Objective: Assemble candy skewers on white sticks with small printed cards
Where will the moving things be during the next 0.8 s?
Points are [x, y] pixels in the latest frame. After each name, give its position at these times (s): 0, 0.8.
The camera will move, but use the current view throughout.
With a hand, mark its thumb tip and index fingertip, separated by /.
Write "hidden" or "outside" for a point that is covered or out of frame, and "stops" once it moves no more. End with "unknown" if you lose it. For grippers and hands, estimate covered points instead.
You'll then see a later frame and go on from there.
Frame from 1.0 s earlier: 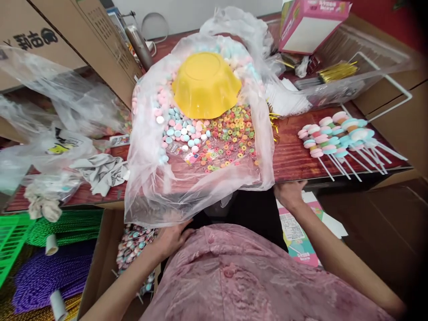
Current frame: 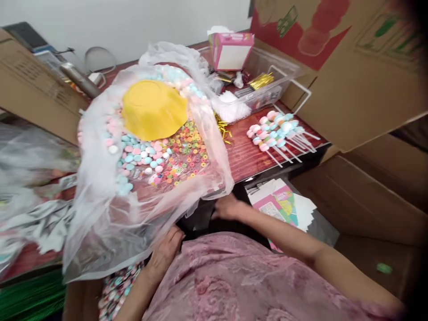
left hand: [180, 240]/[185, 239] [144, 262]/[144, 260]
right hand: [213, 187]/[216, 194] [269, 190]/[267, 181]

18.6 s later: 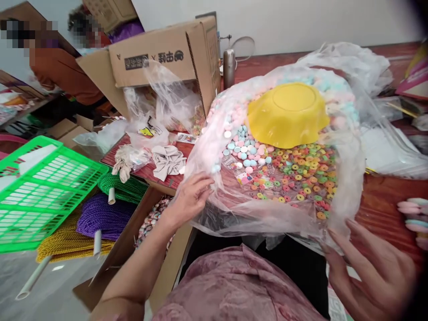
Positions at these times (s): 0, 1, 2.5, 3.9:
large translucent plastic candy bag: [278, 165] [281, 166] [275, 160] [286, 162]
left hand: [210, 189]/[216, 184] [227, 156]/[232, 158] [208, 200]/[214, 200] [227, 200]/[230, 192]
right hand: [325, 246]/[336, 234] [223, 231]/[213, 218] [347, 225]/[330, 216] [298, 233]/[292, 221]

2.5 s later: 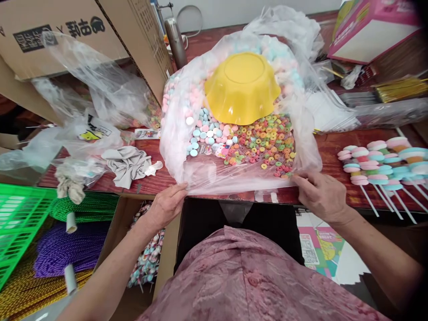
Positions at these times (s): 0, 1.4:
left hand: [182, 196]/[188, 195] [197, 191]/[199, 183]
right hand: [303, 182]/[291, 178] [265, 203]/[259, 194]

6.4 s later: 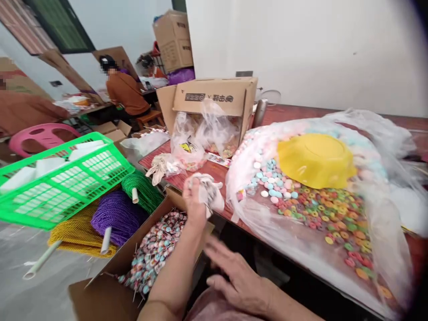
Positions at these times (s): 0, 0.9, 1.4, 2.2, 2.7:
crumpled light grey cloth: [208, 192] [212, 177] stops
small clear wrapper with printed label: hidden [244, 205] [245, 204] [296, 220] [299, 240]
left hand: [196, 177]/[200, 179] [259, 192]/[254, 193] [242, 195]/[251, 195] [324, 223]/[300, 223] [323, 248]/[309, 238]
right hand: [210, 277]/[201, 250] [287, 292]/[275, 279] [294, 296]/[279, 282] [342, 251]/[338, 228] [307, 248]/[298, 243]

